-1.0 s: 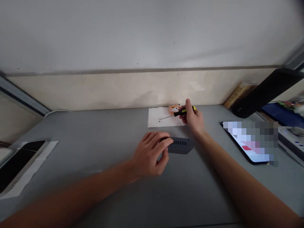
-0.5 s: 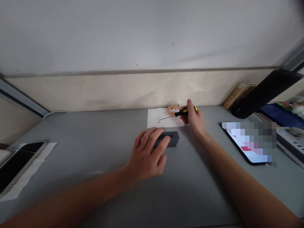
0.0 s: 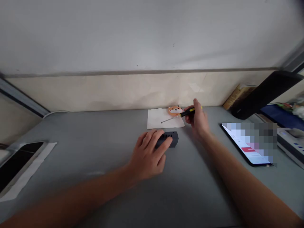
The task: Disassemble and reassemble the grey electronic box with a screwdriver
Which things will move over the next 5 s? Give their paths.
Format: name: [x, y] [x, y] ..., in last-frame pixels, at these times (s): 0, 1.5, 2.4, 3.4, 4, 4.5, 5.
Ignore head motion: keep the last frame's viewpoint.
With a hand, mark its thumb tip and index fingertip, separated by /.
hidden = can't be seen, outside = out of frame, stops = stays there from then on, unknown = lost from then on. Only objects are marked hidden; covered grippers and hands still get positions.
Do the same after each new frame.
black and yellow screwdriver: [184, 113] [189, 117] [194, 115] [195, 117] [200, 131] [199, 138] [198, 141]
grey electronic box with circuit board: [163, 139] [162, 137] [167, 136] [173, 142] [170, 139] stops
grey box cover with red lettering: hidden hidden [167, 141] [174, 139] [172, 137] stops
left hand: [159, 149]/[171, 140] [157, 146]/[169, 131] [155, 141]/[160, 127] [160, 135]/[162, 134] [165, 145]/[167, 135] [161, 141]/[166, 134] [161, 141]/[166, 134]
right hand: [194, 95]/[186, 111] [195, 99]/[194, 112] [198, 104]/[198, 111] [203, 96]/[199, 111] [196, 110]/[198, 133] [200, 122]/[198, 139] [199, 125]/[198, 143]

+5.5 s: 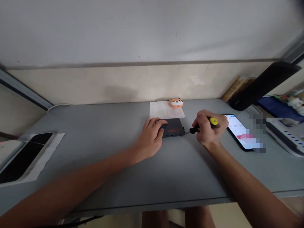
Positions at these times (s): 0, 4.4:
black and yellow screwdriver: [196, 129] [192, 124]
left hand: [160, 129]/[167, 125] [177, 211]/[181, 207]
right hand: [199, 115]/[196, 131] [202, 105]/[191, 122]

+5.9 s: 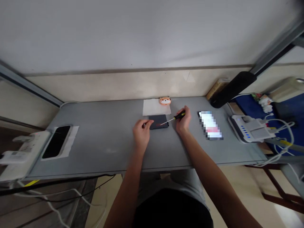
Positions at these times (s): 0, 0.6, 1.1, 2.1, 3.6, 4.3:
black and yellow screwdriver: [176, 117] [174, 117] [181, 112] [173, 117] [166, 114] [165, 111]
grey electronic box with circuit board: [158, 122] [158, 122] [160, 122] [151, 133] stops
grey box cover with red lettering: [158, 121] [158, 121] [160, 120] [151, 133] stops
small black screw: [153, 121] [150, 110] stops
left hand: [150, 119]/[151, 122] [150, 107]/[150, 108] [157, 123]/[158, 117] [151, 124]/[154, 118] [150, 117]/[150, 118] [147, 112]/[148, 112]
right hand: [186, 104]/[181, 113] [183, 104]/[178, 112] [190, 101]/[186, 109] [178, 106]/[173, 115] [171, 104]/[165, 113] [170, 105]/[165, 110]

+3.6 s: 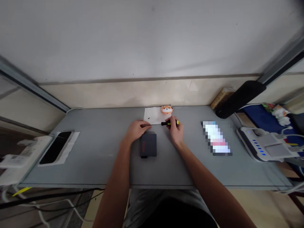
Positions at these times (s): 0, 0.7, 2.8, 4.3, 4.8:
left hand: [150, 126]/[151, 127] [148, 121]/[149, 121] [141, 122]/[148, 117] [145, 122]/[148, 118] [145, 127]/[148, 123]

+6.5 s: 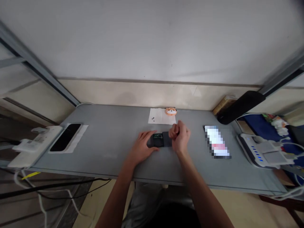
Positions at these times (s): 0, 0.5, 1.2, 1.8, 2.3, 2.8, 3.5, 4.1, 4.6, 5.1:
black and yellow screwdriver: [175, 134] [182, 130] [173, 126] [172, 122] [173, 118] [174, 118] [175, 118] [173, 120] [175, 118] [182, 117]
grey box cover with red lettering: [169, 139] [176, 137] [179, 131] stops
left hand: [157, 147]/[156, 131] [154, 144]/[156, 132] [158, 146]/[161, 138] [158, 145]/[162, 139] [154, 143]/[160, 136] [156, 143]/[160, 136] [162, 142]/[163, 133] [162, 141]/[162, 132] [162, 141]/[163, 132] [159, 132]/[160, 135]
right hand: [178, 118]/[178, 133] [187, 113]/[188, 128] [173, 112]/[174, 128] [176, 112]/[172, 118] [179, 109]/[171, 115] [181, 108]/[172, 119] [180, 110]/[173, 120] [178, 110]/[173, 121] [178, 110]/[173, 121] [189, 105]/[183, 117]

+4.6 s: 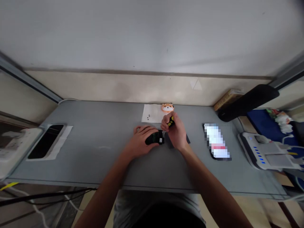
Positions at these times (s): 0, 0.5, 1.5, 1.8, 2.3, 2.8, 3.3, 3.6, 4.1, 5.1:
black and yellow screwdriver: [170, 122] [179, 119] [159, 115] [155, 117] [155, 118] [155, 118] [155, 117] [155, 118] [157, 118] [153, 119]
left hand: [157, 142]/[158, 132] [153, 134]/[155, 136] [144, 124]/[145, 129] [146, 127]/[145, 132] [145, 128]/[145, 133] [146, 128]/[145, 132] [145, 128]/[144, 132] [145, 128]/[145, 132] [145, 127]/[146, 131] [146, 127]/[146, 130]
right hand: [174, 113]/[168, 124] [188, 106]/[180, 119] [164, 100]/[162, 112] [156, 103]/[155, 115] [158, 104]/[156, 116] [158, 105]/[155, 116] [157, 104]/[155, 116] [157, 105]/[154, 116] [159, 104]/[157, 115] [157, 106]/[153, 117]

